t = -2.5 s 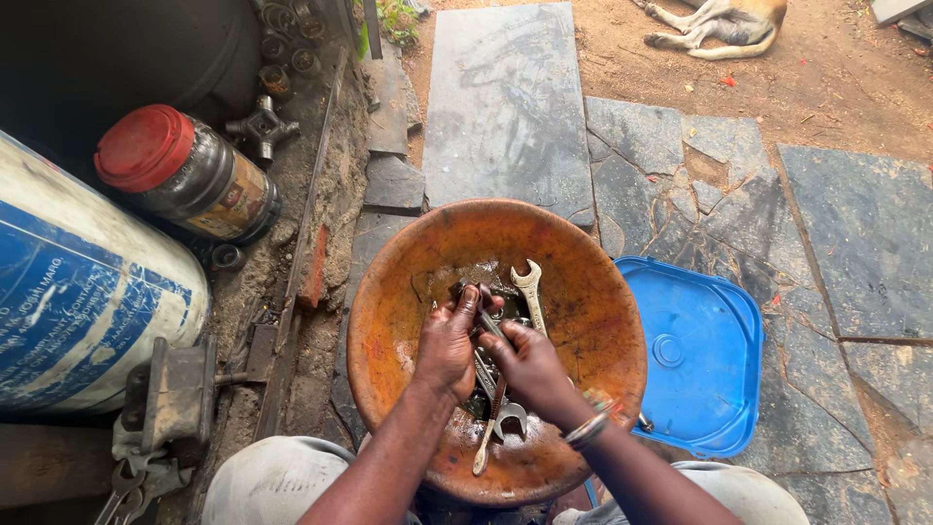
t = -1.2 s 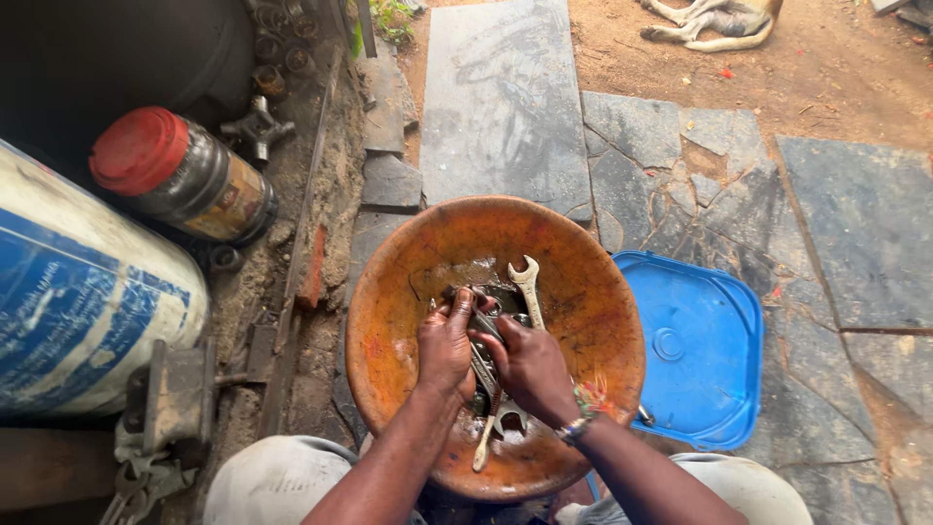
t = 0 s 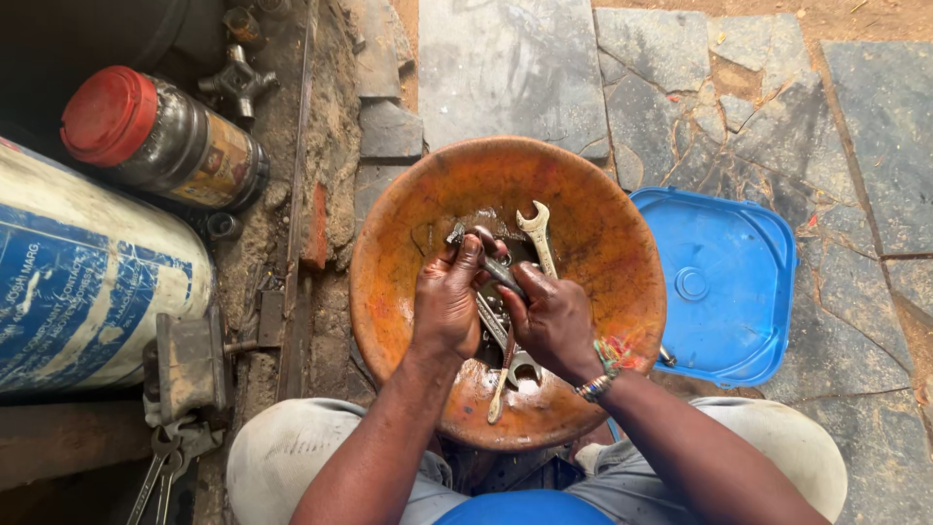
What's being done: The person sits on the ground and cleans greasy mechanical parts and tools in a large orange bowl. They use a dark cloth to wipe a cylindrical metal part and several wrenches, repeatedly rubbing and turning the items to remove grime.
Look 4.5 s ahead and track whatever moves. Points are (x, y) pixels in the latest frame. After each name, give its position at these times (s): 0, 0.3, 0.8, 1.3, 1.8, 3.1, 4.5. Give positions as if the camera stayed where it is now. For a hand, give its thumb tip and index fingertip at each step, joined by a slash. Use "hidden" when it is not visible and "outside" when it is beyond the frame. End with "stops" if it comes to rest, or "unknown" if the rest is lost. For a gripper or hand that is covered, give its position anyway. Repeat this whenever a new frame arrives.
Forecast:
long metal hex-head bolt: (496, 270) (512, 269) (501, 274) (501, 292) (498, 282) (507, 276) (502, 281)
left hand: (466, 241)/(480, 238) (511, 267)/(525, 260) (490, 252)/(505, 252) (471, 249)/(491, 247) (479, 246)/(497, 246) (478, 246)/(502, 247) (474, 244)/(495, 241)
right hand: (502, 292)/(516, 290) (516, 294)/(511, 305) (503, 295)/(497, 313) (524, 295)/(507, 329) (505, 287)/(494, 315) (540, 296)/(521, 322) (527, 295)/(500, 320)

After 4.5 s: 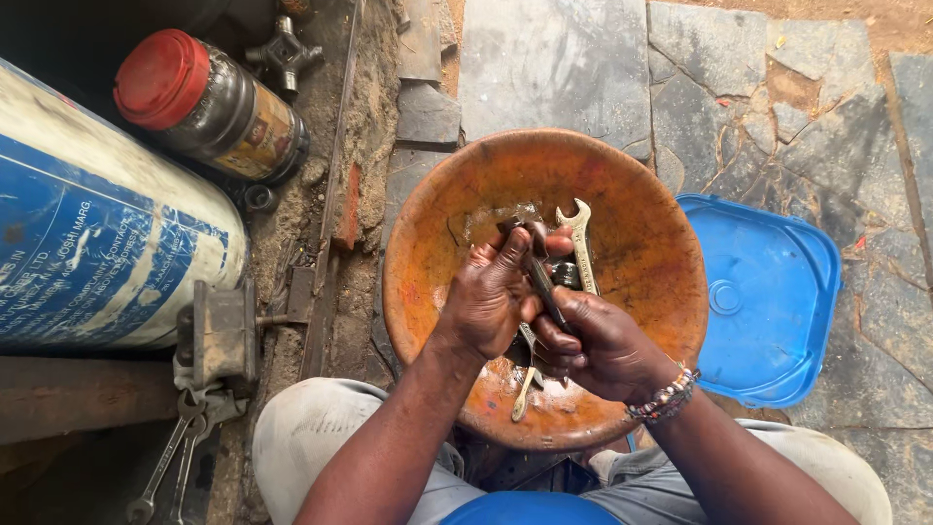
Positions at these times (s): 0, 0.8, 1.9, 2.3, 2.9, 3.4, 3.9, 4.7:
long metal hex-head bolt: (539, 277) (527, 266) (511, 259) (531, 253) (525, 262) (523, 260) (532, 250) (524, 231)
left hand: (514, 236)/(536, 235) (505, 236)/(530, 241) (473, 222)/(493, 221) (532, 245)/(547, 240) (504, 230)/(520, 230) (499, 227)/(518, 225) (518, 243)/(542, 244) (538, 243)/(561, 242)
right hand: (565, 293)/(535, 317) (541, 302)/(558, 299) (540, 304)/(548, 289) (537, 298)/(527, 295) (554, 307)/(560, 303) (551, 307)/(565, 296) (558, 296)/(548, 327) (587, 244)/(568, 289)

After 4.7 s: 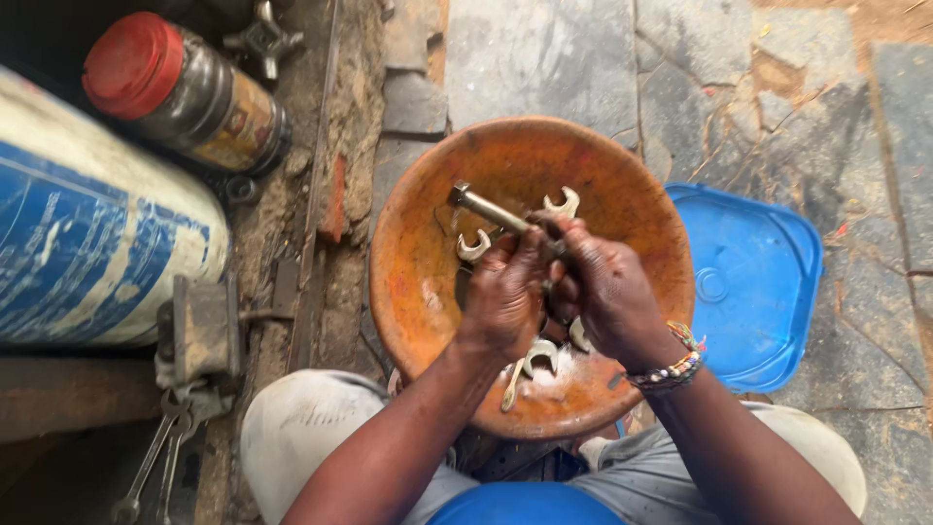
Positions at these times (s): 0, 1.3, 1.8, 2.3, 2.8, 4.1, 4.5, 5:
left hand: (527, 234)/(550, 234) (518, 248)/(537, 240) (519, 249)/(544, 249) (515, 236)/(534, 237) (516, 232)/(534, 240) (515, 230)/(538, 238) (530, 222)/(558, 237) (535, 254)/(560, 256)
right hand: (575, 235)/(557, 280) (551, 256)/(541, 293) (546, 275)/(536, 304) (529, 284)/(538, 280) (528, 292)/(552, 302) (536, 286)/(540, 304) (546, 277)/(536, 300) (544, 290)/(556, 292)

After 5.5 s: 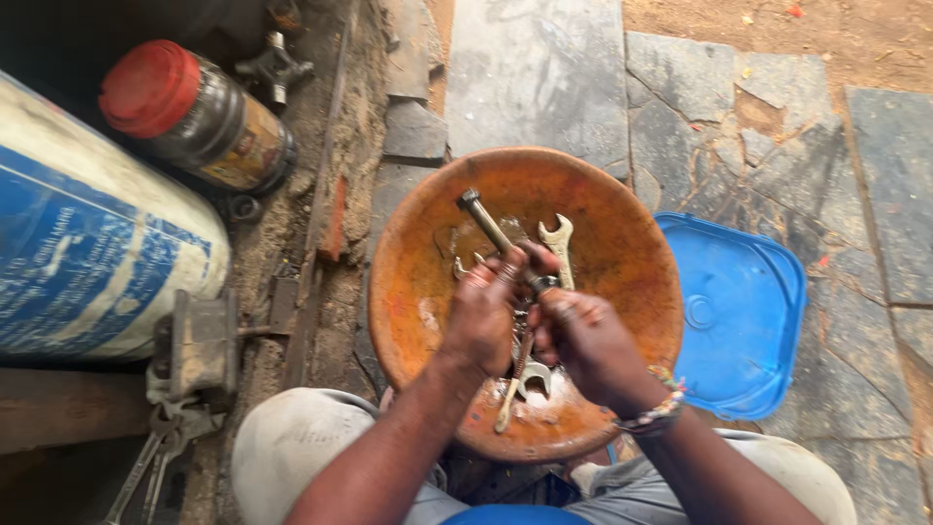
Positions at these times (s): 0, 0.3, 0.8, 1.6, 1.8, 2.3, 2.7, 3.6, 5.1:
long metal hex-head bolt: (504, 248) (506, 272) (492, 263) (508, 259) (516, 258) (543, 257) (530, 264) (517, 265) (513, 274)
left hand: (520, 248)/(547, 262) (475, 228)/(497, 228) (450, 218)/(468, 212) (505, 243)/(527, 250) (513, 260)/(537, 267) (540, 260)/(564, 275) (523, 253)/(547, 261) (508, 236)/(530, 238) (491, 246)/(514, 251)
right hand: (552, 290)/(535, 314) (540, 322)/(554, 316) (531, 314)/(523, 325) (529, 317)/(521, 327) (528, 314)/(518, 323) (565, 307)/(549, 330) (542, 319)/(554, 304) (544, 309)/(546, 322) (539, 318)/(551, 316)

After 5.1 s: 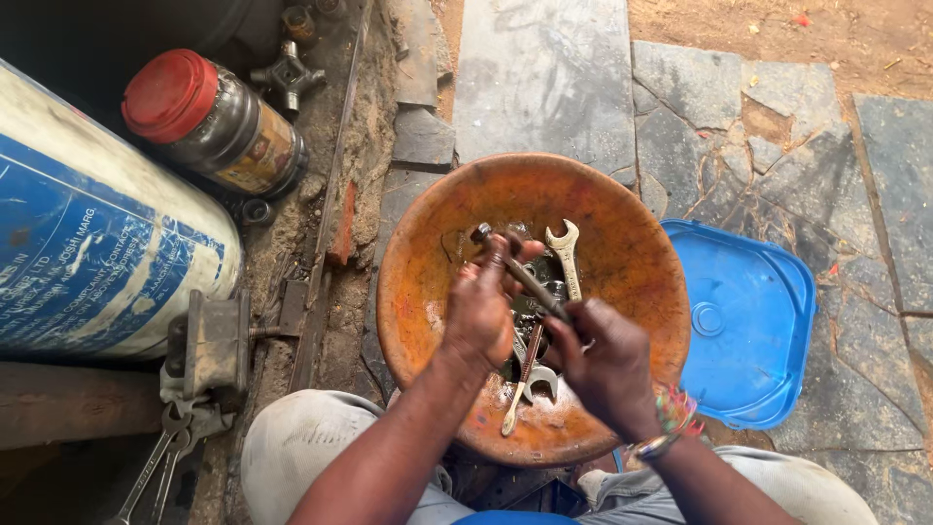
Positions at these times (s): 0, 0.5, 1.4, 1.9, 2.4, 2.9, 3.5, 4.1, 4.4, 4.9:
long metal hex-head bolt: (525, 277) (533, 256) (519, 265) (518, 273) (527, 271) (527, 240) (515, 270) (534, 245) (525, 259) (578, 293)
left hand: (502, 249)/(525, 254) (533, 252)/(554, 256) (521, 251)/(539, 257) (493, 229)/(514, 233) (517, 252)/(537, 256) (543, 264)/(570, 269) (506, 240)/(526, 242) (539, 257)/(559, 261) (529, 255)/(545, 260) (549, 316)/(529, 312)
right hand: (551, 321)/(562, 318) (553, 310)/(563, 301) (546, 319)/(553, 312) (540, 322)/(553, 320) (544, 314)/(559, 323) (577, 284)/(556, 319) (547, 329)/(558, 327) (547, 305)/(556, 304) (544, 314)/(561, 328) (603, 273)/(603, 277)

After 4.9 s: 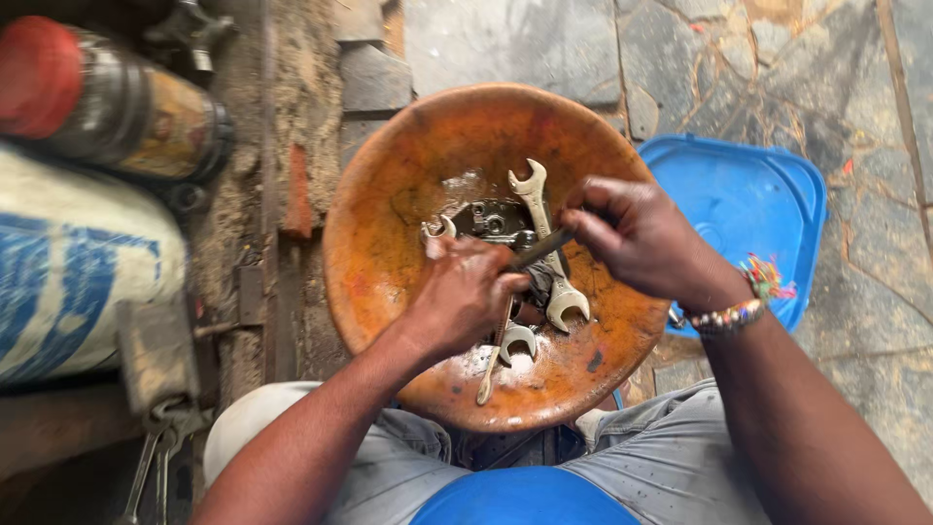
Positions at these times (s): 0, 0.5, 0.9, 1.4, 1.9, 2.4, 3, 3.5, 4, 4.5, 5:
long metal hex-head bolt: (542, 248) (562, 244) (553, 246) (551, 238) (554, 232) (549, 238) (524, 242) (568, 240) (469, 220) (475, 188) (478, 183)
left hand: (513, 276)/(494, 273) (521, 259)/(508, 245) (522, 260)/(510, 247) (519, 240)/(515, 231) (497, 235)/(487, 223) (524, 257)/(505, 245) (537, 271)/(521, 259) (537, 272)/(514, 268) (446, 176)/(472, 184) (492, 196)/(508, 208) (498, 211)/(528, 227)
right hand: (566, 224)/(567, 228) (619, 213)/(610, 212) (600, 216)/(592, 216) (590, 206)/(582, 208) (618, 200)/(611, 200) (591, 200)/(578, 199) (560, 229)/(551, 221) (614, 188)/(597, 184) (509, 276)/(478, 287) (499, 248)/(496, 251) (523, 236)/(498, 252)

